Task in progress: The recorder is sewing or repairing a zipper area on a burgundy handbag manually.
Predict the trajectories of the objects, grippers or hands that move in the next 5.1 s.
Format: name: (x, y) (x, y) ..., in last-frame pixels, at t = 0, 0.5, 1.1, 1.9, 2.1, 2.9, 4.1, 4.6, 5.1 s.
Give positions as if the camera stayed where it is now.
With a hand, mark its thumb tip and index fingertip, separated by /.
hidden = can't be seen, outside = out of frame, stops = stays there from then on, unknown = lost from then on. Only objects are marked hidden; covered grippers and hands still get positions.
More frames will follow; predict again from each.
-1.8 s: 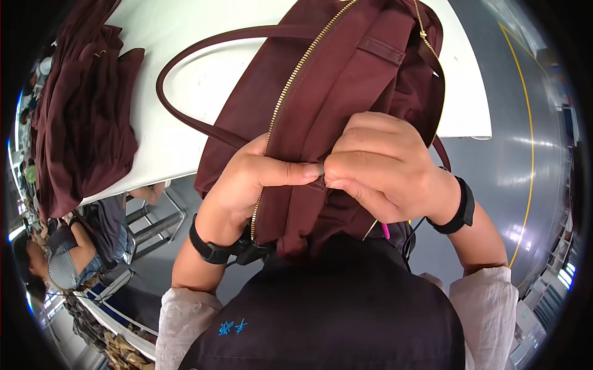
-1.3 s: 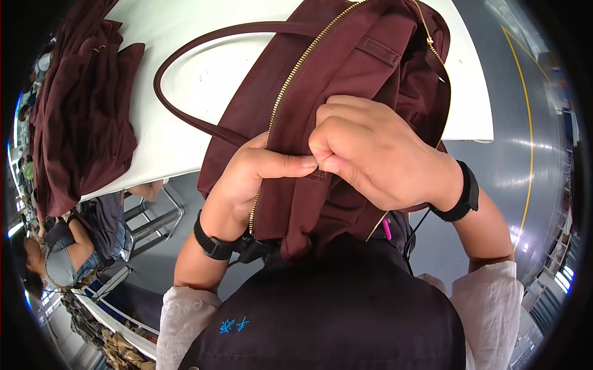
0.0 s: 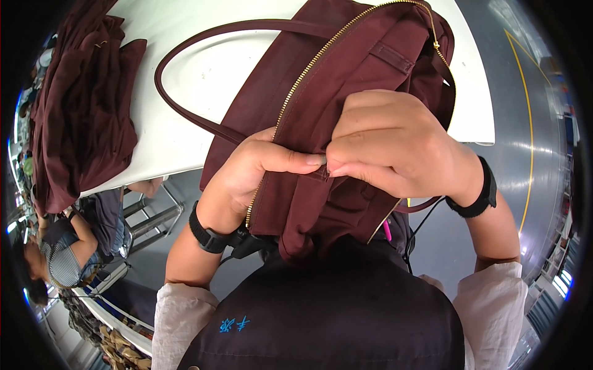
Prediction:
burgundy handbag with gold zipper: (329, 111) (323, 110) (324, 111) (326, 111) (322, 108) (353, 103) (362, 103) (358, 104) (355, 107)
left hand: (312, 163)/(327, 139) (300, 158)/(318, 139) (305, 148)/(322, 146) (312, 163)/(330, 141) (303, 161)/(321, 139) (322, 178)/(333, 140) (336, 184)/(347, 135) (328, 187)/(337, 128) (308, 160)/(290, 108)
right hand: (342, 168)/(347, 162) (324, 165)/(330, 157) (337, 160)/(347, 149) (335, 167)/(347, 160) (330, 165)/(337, 162) (349, 189)/(350, 185) (348, 179)/(344, 171) (342, 170)/(337, 169) (327, 164)/(322, 163)

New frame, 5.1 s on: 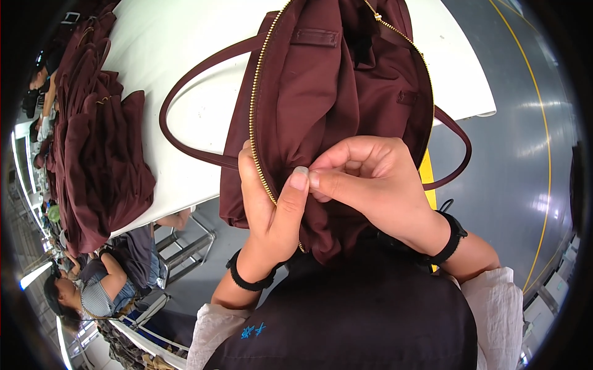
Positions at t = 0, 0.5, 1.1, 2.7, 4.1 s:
burgundy handbag with gold zipper: (329, 116) (323, 117) (322, 117) (321, 119) (316, 128)
left hand: (296, 175)/(273, 131) (292, 187)/(278, 149) (298, 182)/(284, 146) (320, 185)/(312, 147) (320, 186)/(317, 152)
right hand: (311, 176)/(310, 175) (309, 174)/(309, 169) (314, 170)/(310, 169) (329, 167)/(334, 184) (327, 175)/(336, 181)

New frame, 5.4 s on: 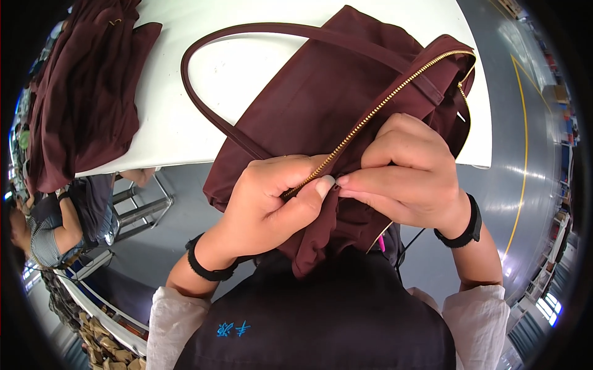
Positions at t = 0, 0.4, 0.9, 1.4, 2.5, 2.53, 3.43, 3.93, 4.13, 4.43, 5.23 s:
burgundy handbag with gold zipper: (341, 129) (338, 116) (360, 127) (352, 47) (339, 91) (340, 93) (335, 94) (327, 96) (324, 95) stops
left hand: (323, 184)/(331, 182) (321, 197)/(337, 157) (285, 180)/(287, 102) (256, 139)/(221, 106) (303, 109)/(307, 83) (304, 114)/(308, 88) (316, 115)/(313, 89) (316, 121)/(314, 92) (314, 122)/(312, 94) (316, 123)/(314, 95) (320, 127)/(310, 107)
right hand: (348, 191)/(352, 181) (342, 170)/(346, 142) (326, 129)/(357, 93) (317, 68)/(376, 59) (369, 59)/(368, 74) (367, 64)/(369, 75) (353, 92)/(353, 101) (360, 88)/(353, 95) (360, 90)/(354, 95) (358, 93)/(353, 97) (363, 101)/(360, 99)

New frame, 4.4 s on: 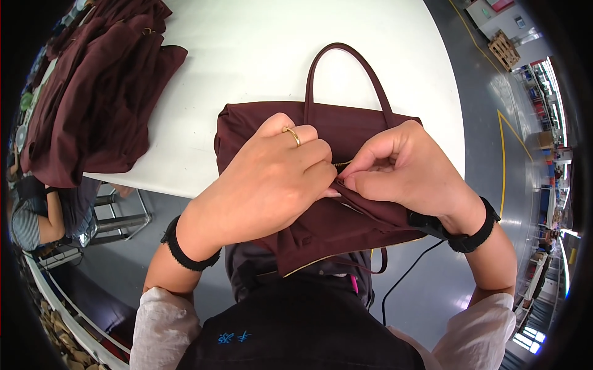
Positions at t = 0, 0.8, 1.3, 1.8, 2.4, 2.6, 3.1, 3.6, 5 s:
left hand: (316, 197)/(319, 177) (318, 200)/(314, 185) (312, 192)/(318, 173) (320, 188)/(318, 175) (323, 190)/(319, 176) (317, 187)/(317, 176) (316, 183)/(319, 171) (317, 182)/(319, 169) unknown
right hand: (354, 183)/(349, 184) (356, 188)/(354, 185) (345, 181)/(347, 175) (357, 177)/(347, 172) (360, 175)/(360, 178) (361, 176)/(359, 173) (349, 174)/(355, 172) (352, 170)/(350, 165) (346, 173)/(338, 169)

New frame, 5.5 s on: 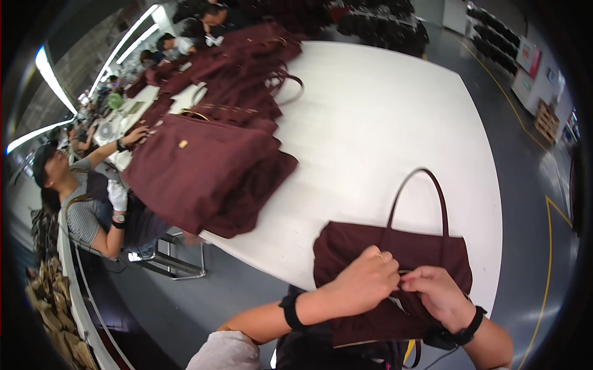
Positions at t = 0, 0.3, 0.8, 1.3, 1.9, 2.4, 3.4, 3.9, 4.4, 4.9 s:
left hand: (392, 288)/(386, 283) (391, 286)/(386, 281) (389, 284)/(384, 281) (387, 283)/(387, 275) (387, 281)/(386, 273) (386, 278)/(388, 270) (384, 280)/(387, 273) (384, 281)/(386, 274) (384, 284)/(387, 275) (386, 291)/(390, 254)
right hand: (405, 284)/(402, 279) (405, 280)/(402, 278) (406, 286)/(408, 282) (396, 284)/(406, 283) (398, 285)/(404, 284) (400, 279)/(408, 279) (399, 276)/(396, 277) (400, 275)/(397, 278) (407, 286)/(403, 282) outside/(379, 366)

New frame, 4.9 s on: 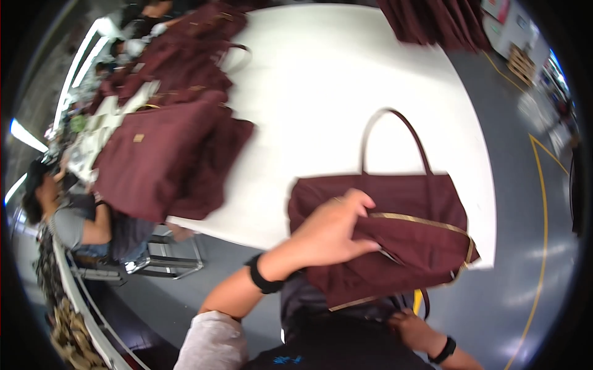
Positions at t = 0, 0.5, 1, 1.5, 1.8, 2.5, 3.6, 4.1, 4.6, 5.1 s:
burgundy handbag with gold zipper: (380, 233) (378, 237) (381, 237) (391, 238) (407, 234) (384, 211) (359, 211) stops
pink-handled awl: hidden hidden hidden hidden hidden (450, 321) (427, 296) (424, 297) (415, 299) (406, 298)
left hand: (370, 247)/(366, 206) (372, 246)/(356, 236) (372, 250)/(365, 239) (373, 278)/(365, 263) (368, 206)/(370, 199) (373, 237)/(374, 218) (357, 274)/(361, 258) (357, 278)/(362, 259) (347, 273)/(357, 250) (348, 275)/(357, 252)
right hand: (393, 332)/(387, 327) (393, 335)/(386, 325) (398, 341)/(387, 331) (396, 334)/(392, 327) (387, 331)/(389, 322) (434, 323)/(442, 321) (408, 293)/(417, 284) (402, 293)/(411, 285) (393, 294)/(402, 287) (385, 298)/(397, 288)

